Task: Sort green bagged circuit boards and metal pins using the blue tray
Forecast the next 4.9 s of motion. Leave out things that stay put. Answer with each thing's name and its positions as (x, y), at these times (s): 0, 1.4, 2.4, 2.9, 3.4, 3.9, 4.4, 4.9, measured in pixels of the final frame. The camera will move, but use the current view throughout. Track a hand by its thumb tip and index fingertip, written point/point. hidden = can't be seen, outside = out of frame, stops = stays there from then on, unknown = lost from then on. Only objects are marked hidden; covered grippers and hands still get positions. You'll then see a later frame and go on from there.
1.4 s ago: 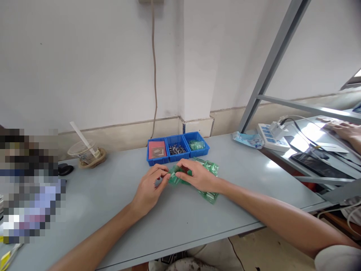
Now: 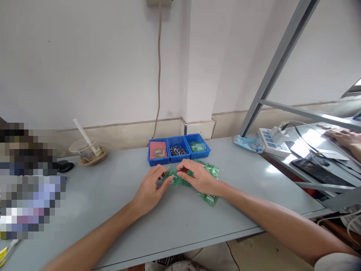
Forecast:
small green plastic bag of parts: (174, 176) (174, 173) (175, 175) (175, 175) (172, 169) (172, 171) (174, 173) (174, 174)
left hand: (171, 176)/(170, 179) (170, 176)/(168, 180) (172, 178)/(168, 182) (172, 178)/(171, 178) (169, 174)/(168, 168) (171, 175)/(170, 177) (173, 177)/(173, 176) (173, 177)/(173, 179)
right hand: (178, 173)/(180, 175) (176, 181)/(181, 179) (177, 181)/(183, 182) (175, 180)/(182, 183) (178, 171)/(182, 174) (177, 174)/(180, 175) stops

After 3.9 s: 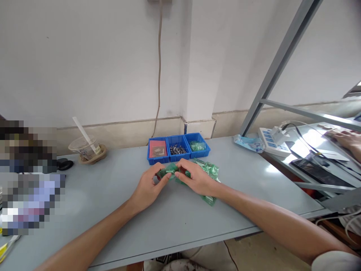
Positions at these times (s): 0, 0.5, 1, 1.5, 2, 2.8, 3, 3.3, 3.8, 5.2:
small green plastic bag of parts: (171, 170) (173, 172) (174, 173) (172, 171) (173, 168) (201, 143) (200, 145) (196, 145) stops
small green plastic bag of parts: hidden hidden hidden hidden (183, 177) (183, 177) (183, 177) (183, 177) (171, 183) (160, 178)
left hand: (170, 174)/(169, 176) (173, 176)/(172, 175) (172, 176)/(172, 178) (171, 174)/(171, 175) (167, 173)/(167, 175) (169, 175)/(172, 172) (169, 176)/(172, 172) (170, 178)/(175, 173) (175, 191)/(169, 188) (165, 174)/(165, 170)
right hand: (177, 174)/(179, 174) (177, 175)/(179, 177) (177, 175)/(177, 176) (177, 173)/(179, 170) (181, 171)/(176, 166) (207, 140)/(203, 139) (207, 142)/(203, 141) (205, 147)/(199, 146) (187, 166)/(184, 168) (175, 190)/(167, 191)

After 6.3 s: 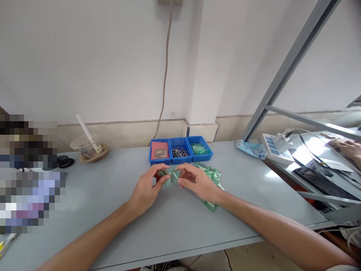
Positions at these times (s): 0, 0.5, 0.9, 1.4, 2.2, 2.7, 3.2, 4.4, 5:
small green plastic bag of parts: (171, 177) (172, 176) (174, 173) (175, 171) (176, 173) (174, 174) (175, 175) (177, 175) (178, 177)
left hand: (167, 175)/(167, 169) (169, 177)/(169, 169) (176, 184)/(167, 160) (172, 180)/(167, 164) (171, 178)/(171, 168) (168, 174)/(168, 166) (170, 177)/(170, 168) (170, 178)/(171, 168) (171, 180)/(175, 171)
right hand: (179, 181)/(175, 171) (178, 180)/(180, 178) (182, 174)/(187, 176) (183, 174)/(186, 175) (183, 170)/(186, 174) (183, 173)/(181, 172) (183, 172)/(184, 170) (183, 170)/(184, 171) (182, 172)/(179, 168)

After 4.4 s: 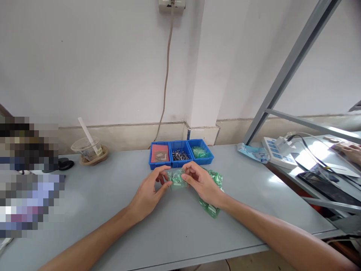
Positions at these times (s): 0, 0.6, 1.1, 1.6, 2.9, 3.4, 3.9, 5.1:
small green plastic bag of parts: (177, 178) (177, 181) (173, 177) (175, 176) (173, 174) (173, 175) (174, 176) (200, 153)
left hand: (170, 182)/(170, 171) (171, 184)/(175, 174) (165, 176)/(170, 167) (168, 181)/(172, 174) (166, 177)/(165, 182) (169, 179)/(163, 187) (169, 179)/(172, 179) (170, 184)/(175, 178)
right hand: (183, 174)/(184, 175) (182, 175)/(179, 171) (185, 181)/(179, 175) (184, 174)/(184, 178) (183, 169)/(182, 174) (184, 174)/(184, 178) (185, 180)/(180, 179) (210, 152)/(205, 153)

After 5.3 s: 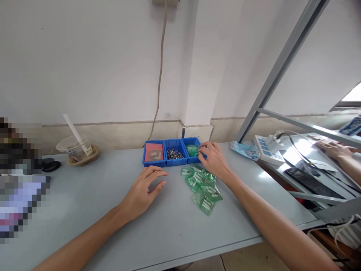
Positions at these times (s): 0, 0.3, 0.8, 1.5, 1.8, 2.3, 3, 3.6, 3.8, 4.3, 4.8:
small green plastic bag of parts: (189, 173) (189, 173) (185, 176) (186, 177) (185, 177) (185, 175) (177, 182) (168, 177) stops
left hand: (164, 182)/(169, 175) (164, 183)/(169, 176) (164, 184)/(170, 176) (165, 185)/(171, 178) (165, 186)/(171, 178) (165, 186)/(171, 175) (175, 191)/(173, 184) (168, 180)/(168, 180) (167, 178)/(169, 181) (168, 181)/(162, 185) (165, 181)/(164, 180)
right hand: (201, 152)/(198, 153) (189, 165)/(191, 163) (179, 182)/(179, 173) (181, 175)/(181, 177) (184, 169)/(181, 172) (186, 164)/(182, 167) (175, 173)/(173, 177) (173, 175)/(177, 179) (173, 174)/(177, 178) (174, 176)/(179, 181) (171, 176)/(172, 177)

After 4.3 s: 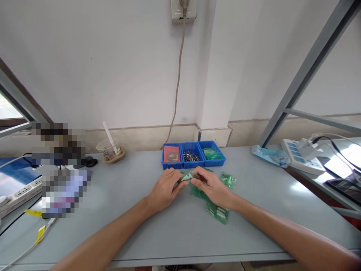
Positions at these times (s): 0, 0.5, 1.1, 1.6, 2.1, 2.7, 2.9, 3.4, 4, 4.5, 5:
left hand: (186, 183)/(181, 187) (183, 183)/(182, 182) (185, 181)/(181, 182) (185, 181)/(179, 184) (185, 179)/(180, 183) (183, 178)/(182, 181) (181, 176)/(183, 178) (178, 178)/(185, 170) (179, 175)/(177, 187) (181, 182)/(186, 182) (181, 177)/(178, 181)
right hand: (192, 179)/(197, 184) (189, 178)/(190, 180) (190, 178)/(197, 183) (187, 179)/(195, 183) (187, 178)/(193, 181) (191, 176)/(193, 181) (193, 174)/(192, 179) (194, 174)/(190, 175) (193, 178)/(190, 180) (191, 175)/(192, 173) (189, 178)/(189, 180)

